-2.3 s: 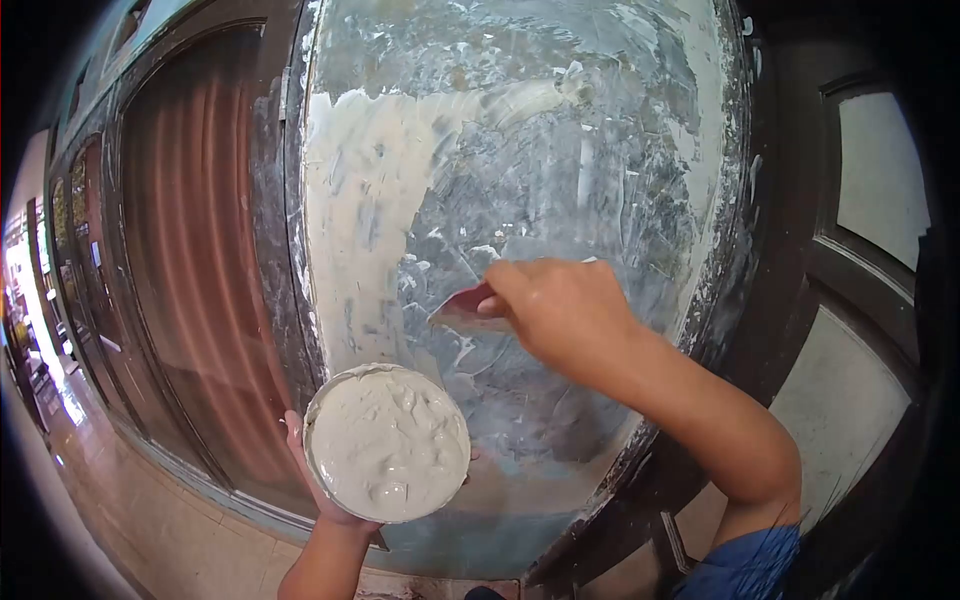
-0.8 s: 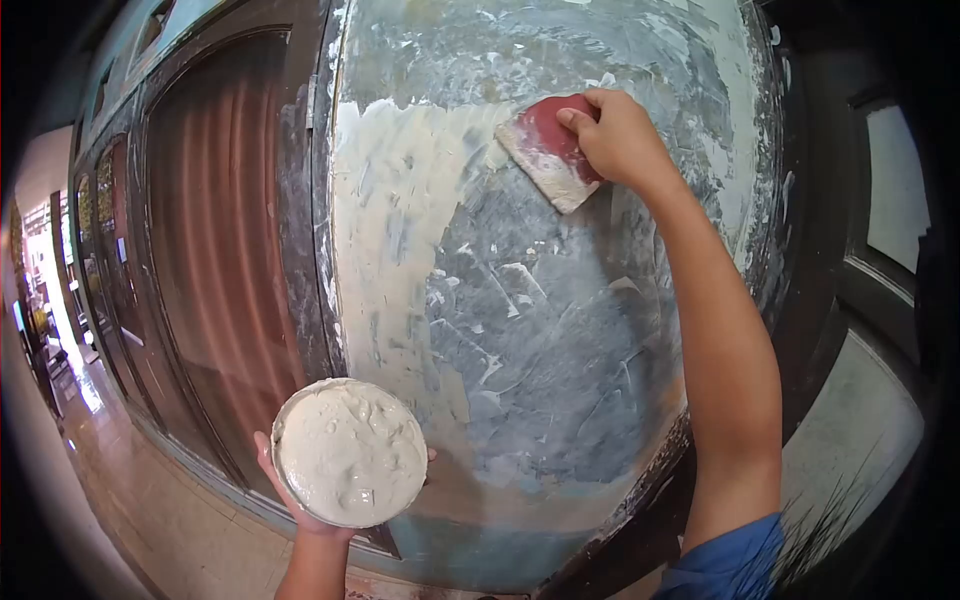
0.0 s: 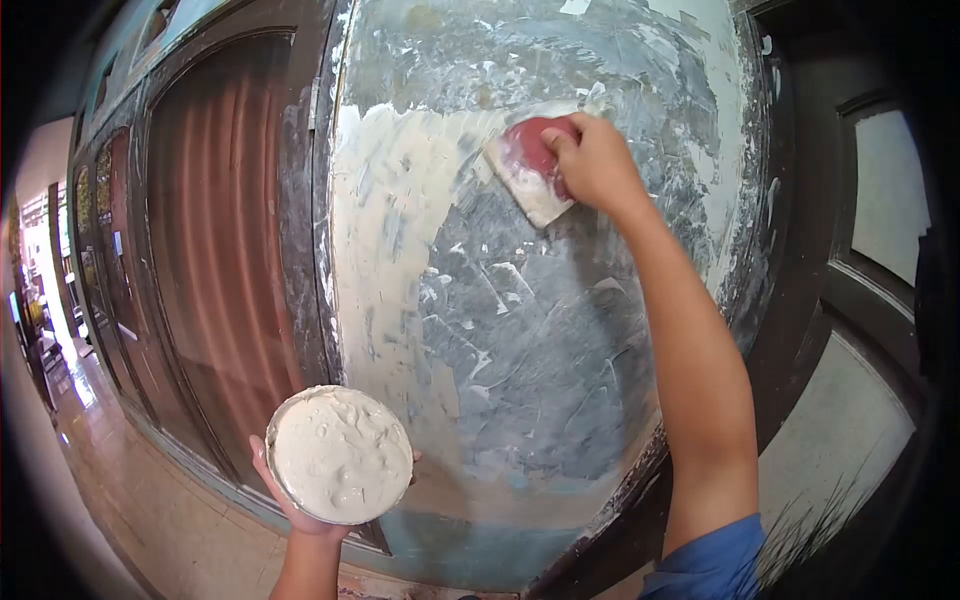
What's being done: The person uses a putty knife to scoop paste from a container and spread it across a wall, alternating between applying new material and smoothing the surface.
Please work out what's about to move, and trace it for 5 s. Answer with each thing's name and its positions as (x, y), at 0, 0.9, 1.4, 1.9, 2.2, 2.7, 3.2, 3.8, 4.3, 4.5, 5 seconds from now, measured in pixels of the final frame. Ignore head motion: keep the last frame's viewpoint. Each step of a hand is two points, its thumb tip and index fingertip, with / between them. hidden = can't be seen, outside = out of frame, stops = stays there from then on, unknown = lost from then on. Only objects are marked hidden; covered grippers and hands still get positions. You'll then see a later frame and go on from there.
red putty knife: (533, 168) (521, 167) (533, 160) (481, 359) (515, 375) (498, 352) (492, 363) (488, 372) (477, 367) (494, 299) (557, 171)
round container of paste: (339, 454) (332, 460) (332, 458) (379, 449) (398, 460) (397, 443) (398, 443) (400, 443) (387, 436) (366, 433) (334, 435)
left hand: (246, 437)/(324, 394) (241, 442)/(323, 402) (243, 440)/(328, 401) (278, 417)/(374, 383) (306, 412)/(413, 391) (300, 404)/(398, 375) (297, 409)/(381, 374) (306, 405)/(389, 375) (288, 403)/(387, 364) (267, 406)/(356, 364) (238, 414)/(328, 369)
right hand: (545, 136)/(556, 137) (523, 124)/(553, 129) (533, 118)/(566, 129) (458, 301)/(484, 324) (496, 336)/(526, 345) (526, 414)/(494, 394) (518, 448)/(496, 420) (518, 431)/(487, 410) (506, 360)/(512, 353) (511, 277)/(518, 279) (571, 127)/(579, 133)

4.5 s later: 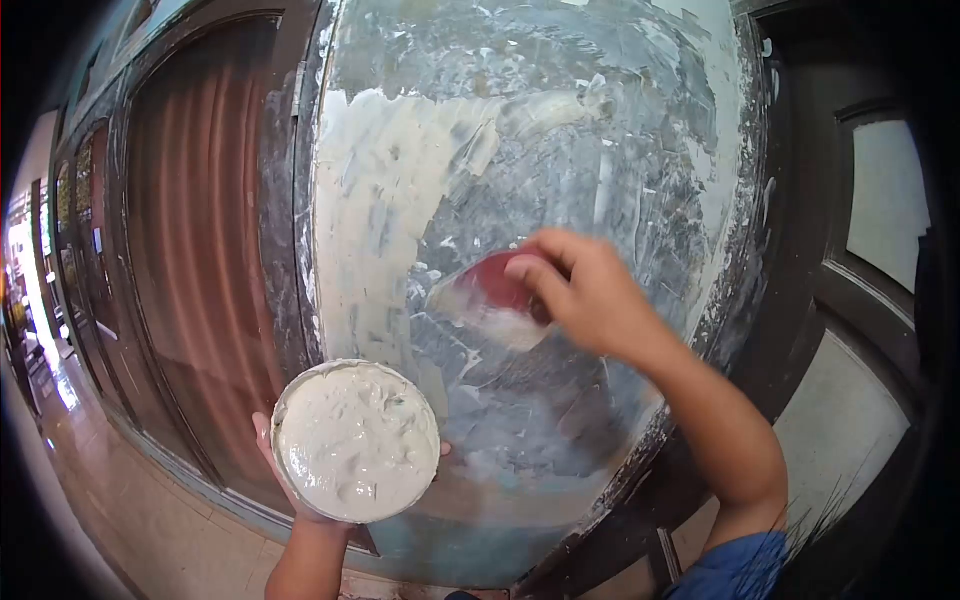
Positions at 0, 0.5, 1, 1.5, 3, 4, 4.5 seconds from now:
red putty knife: (492, 297) (555, 163) (554, 157) (540, 155) (541, 137) (438, 384) (506, 371)
round container of paste: (355, 441) (321, 443) (316, 441) (306, 442) (291, 450) (329, 473) (378, 474)
left hand: (250, 415)/(343, 366) (218, 424)/(312, 373) (218, 421)/(305, 370) (211, 422)/(296, 372) (194, 434)/(273, 380) (231, 447)/(323, 403) (281, 439)/(384, 409)
right hand: (511, 273)/(517, 275) (572, 118)/(578, 125) (570, 112)/(575, 114) (557, 110)/(563, 114) (559, 98)/(568, 100) (405, 334)/(419, 352) (496, 335)/(506, 344)

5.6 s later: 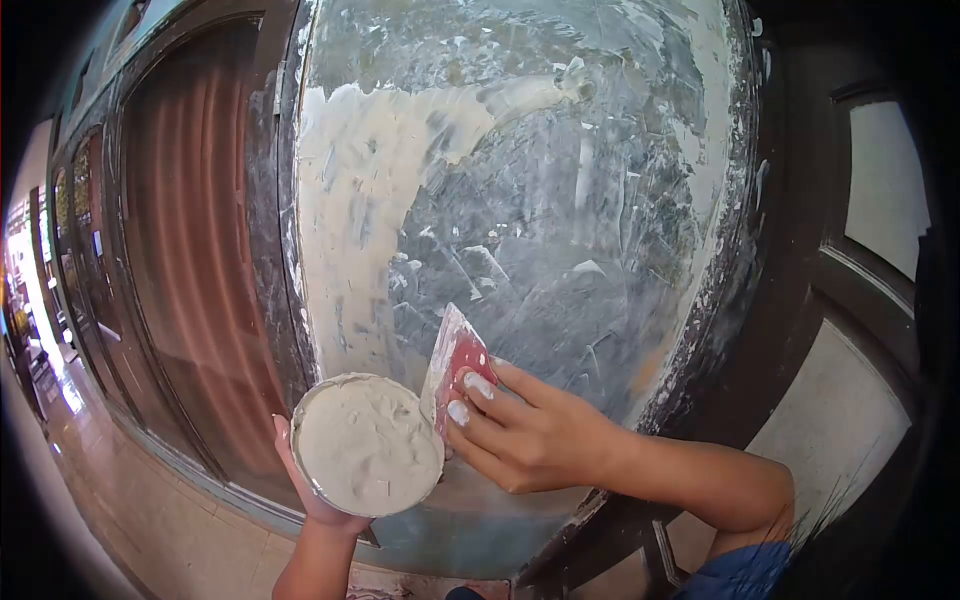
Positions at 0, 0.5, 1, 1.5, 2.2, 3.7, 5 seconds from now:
red putty knife: (454, 361) (443, 361) (444, 360) (443, 327) (479, 190) (472, 192) (461, 214)
round container of paste: (367, 446) (366, 461) (382, 470) (382, 471) (329, 463) (312, 463) hidden
left hand: (272, 414)/(350, 381) (264, 427)/(351, 391) (279, 434)/(360, 403) (275, 438)/(354, 408) (232, 440)/(298, 399) (218, 441)/(285, 400) unknown
right hand: (483, 447)/(459, 419) (477, 449)/(454, 413) (464, 442)/(450, 415) (491, 349)/(477, 329) (498, 158)/(506, 158) (492, 160)/(494, 155) (478, 183)/(486, 178)

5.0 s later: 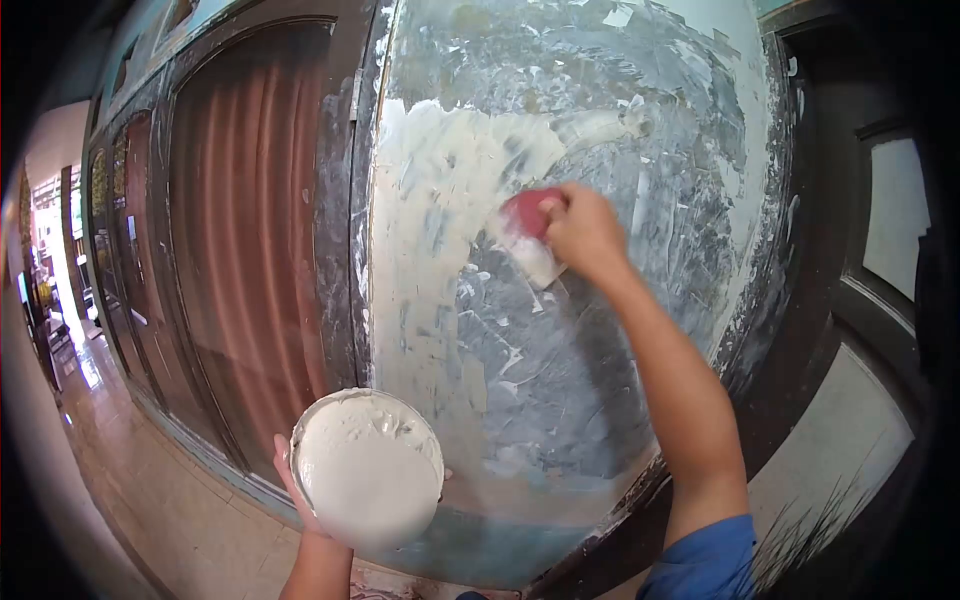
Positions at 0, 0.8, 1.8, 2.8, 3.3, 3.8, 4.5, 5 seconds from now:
red putty knife: (530, 232) (606, 181) (501, 393) (537, 455) (533, 492) (504, 480) (502, 484) (492, 488)
round container of paste: hidden (362, 475) (409, 463) (447, 504) (451, 503) (422, 476) stops
right hand: (548, 205)/(554, 200) (626, 157)/(627, 156) (494, 356)/(491, 364) (545, 454)/(542, 444) (567, 516)/(539, 501) (539, 517)/(502, 496) (531, 521)/(499, 500) (527, 520)/(495, 501)

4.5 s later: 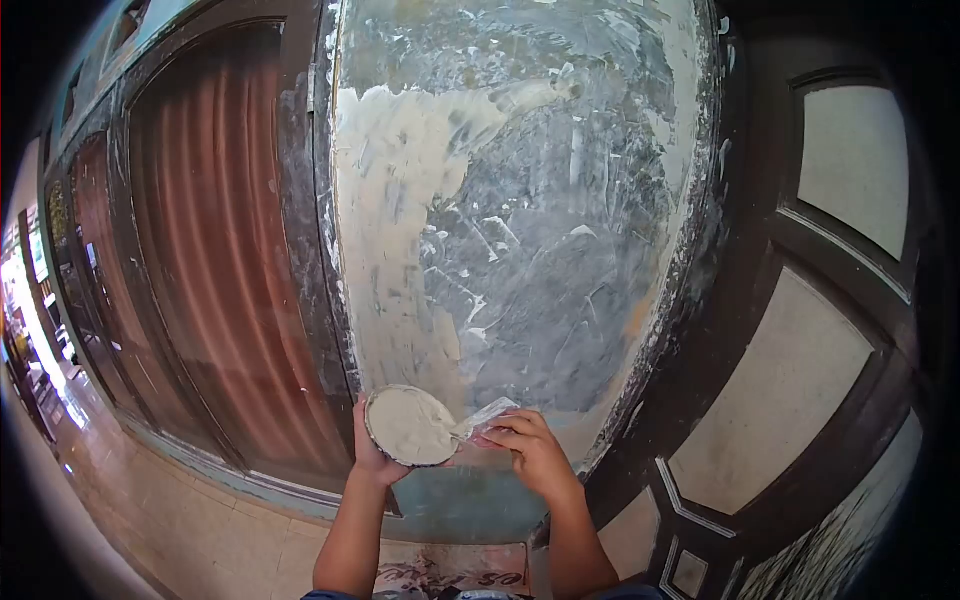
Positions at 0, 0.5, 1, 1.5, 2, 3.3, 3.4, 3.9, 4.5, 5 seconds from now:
red putty knife: (486, 421) (477, 426) (470, 418) (484, 418) (485, 382) (477, 372) (479, 364) (486, 351) (473, 379) (479, 374)
round container of paste: (413, 426) (410, 426) (407, 430) (358, 439) (321, 441) (330, 411) (333, 413) (328, 410) (325, 417) (328, 420)
left hand: (355, 392)/(422, 390) (357, 391)/(424, 392) (351, 395)/(422, 392) (298, 413)/(369, 399) (263, 437)/(315, 405) (269, 398)/(331, 372) (271, 401)/(333, 375) (265, 397)/(328, 369) (261, 408)/(328, 377) (263, 410)/(330, 379)
right hand: (518, 452)/(485, 436) (514, 451)/(482, 436) (503, 437)/(491, 421) (496, 418)/(500, 410) (499, 374)/(506, 366) (493, 365)/(496, 355) (494, 363)/(496, 353) (496, 349)/(499, 339) (489, 370)/(490, 361) (494, 372)/(495, 363)

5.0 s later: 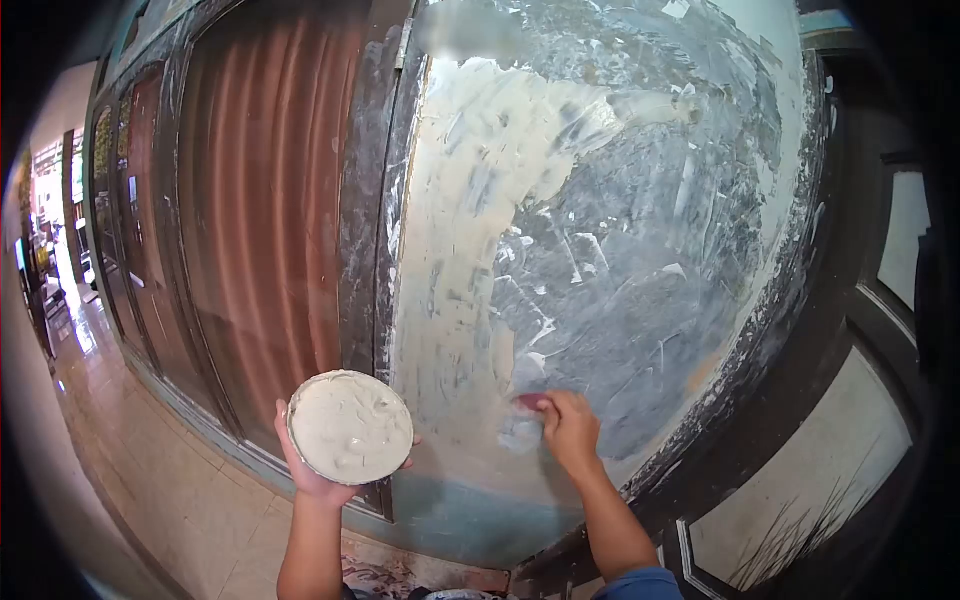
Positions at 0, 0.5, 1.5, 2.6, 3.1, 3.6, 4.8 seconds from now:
red putty knife: (526, 403) (543, 386) (507, 401) (503, 404) (501, 401) (530, 318) (532, 294)
round container of paste: (350, 427) (363, 429) (410, 420) (411, 428) (409, 428) (397, 426) (375, 438)
left hand: (273, 400)/(362, 380) (286, 400)/(375, 381) (334, 373)/(423, 368) (329, 385)/(415, 374) (325, 390)/(422, 375) (311, 392)/(413, 373) (290, 402)/(391, 384)
right hand: (544, 405)/(547, 394) (557, 384)/(562, 375) (546, 423)/(524, 412) (538, 431)/(521, 419) (537, 412)/(527, 403) (550, 311)/(552, 300) (550, 283)/(555, 276)

